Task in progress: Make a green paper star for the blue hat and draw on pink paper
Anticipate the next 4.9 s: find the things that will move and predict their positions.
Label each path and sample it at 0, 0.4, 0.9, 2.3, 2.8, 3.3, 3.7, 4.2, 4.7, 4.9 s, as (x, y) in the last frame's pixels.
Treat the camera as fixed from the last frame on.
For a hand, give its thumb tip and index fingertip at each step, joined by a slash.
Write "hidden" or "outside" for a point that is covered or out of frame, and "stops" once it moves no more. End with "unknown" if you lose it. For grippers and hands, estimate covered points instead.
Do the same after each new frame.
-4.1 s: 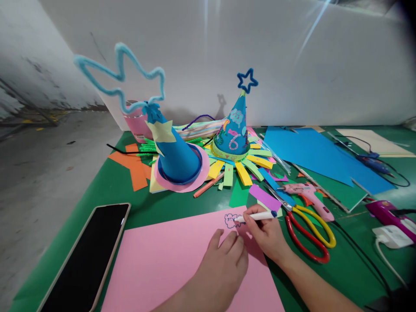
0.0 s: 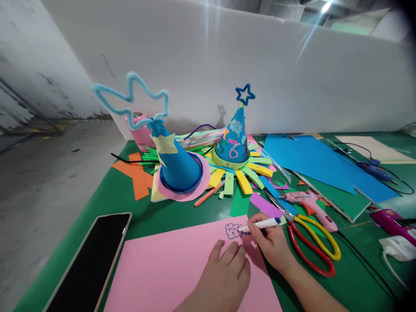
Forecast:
white marker with blue end: (261, 224) (260, 225) (261, 225) (260, 225) (260, 225) (259, 227) (259, 225) (259, 226) (278, 217) (287, 218)
left hand: (246, 275)/(247, 261) (245, 271)/(246, 261) (246, 273)/(246, 260) (246, 272)/(246, 260) (246, 282)/(248, 260) (247, 281)/(248, 259) (246, 282)/(247, 260) (246, 280)/(248, 259) (244, 283)/(248, 260) (242, 288)/(249, 265)
right hand: (250, 224)/(251, 229) (249, 224)/(250, 230) (250, 224)/(250, 229) (249, 223)/(251, 230) (250, 225)/(251, 230) (249, 226)/(249, 231) (249, 225)/(251, 230) (249, 224)/(251, 230) (269, 214)/(265, 212) (279, 214)/(273, 210)

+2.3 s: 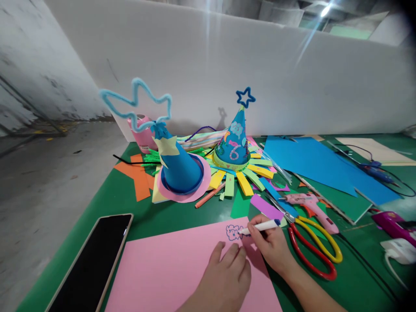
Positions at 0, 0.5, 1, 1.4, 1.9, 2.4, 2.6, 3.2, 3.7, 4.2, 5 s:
white marker with blue end: (261, 227) (260, 227) (260, 229) (260, 227) (260, 228) (279, 219) (288, 220) (274, 244) (255, 249) (251, 270) (253, 258)
translucent marker cap: hidden hidden hidden hidden hidden hidden hidden (221, 247) (226, 254) (224, 275) (226, 264)
left hand: (247, 274)/(247, 262) (247, 284)/(249, 262) (248, 284)/(249, 262) (247, 285)/(248, 262) (247, 283)/(248, 262) (245, 286)/(249, 263) (243, 290)/(250, 267) (222, 247)/(230, 244) (219, 257)/(230, 247) (212, 267)/(225, 250) (216, 261)/(227, 241)
right hand: (250, 225)/(251, 232) (250, 227)/(252, 232) (250, 228)/(250, 233) (250, 227)/(251, 231) (250, 226)/(252, 232) (269, 216)/(266, 214) (280, 216)/(274, 211) (272, 239)/(269, 242) (249, 252)/(248, 253) (241, 275)/(242, 274) (246, 264)/(246, 264)

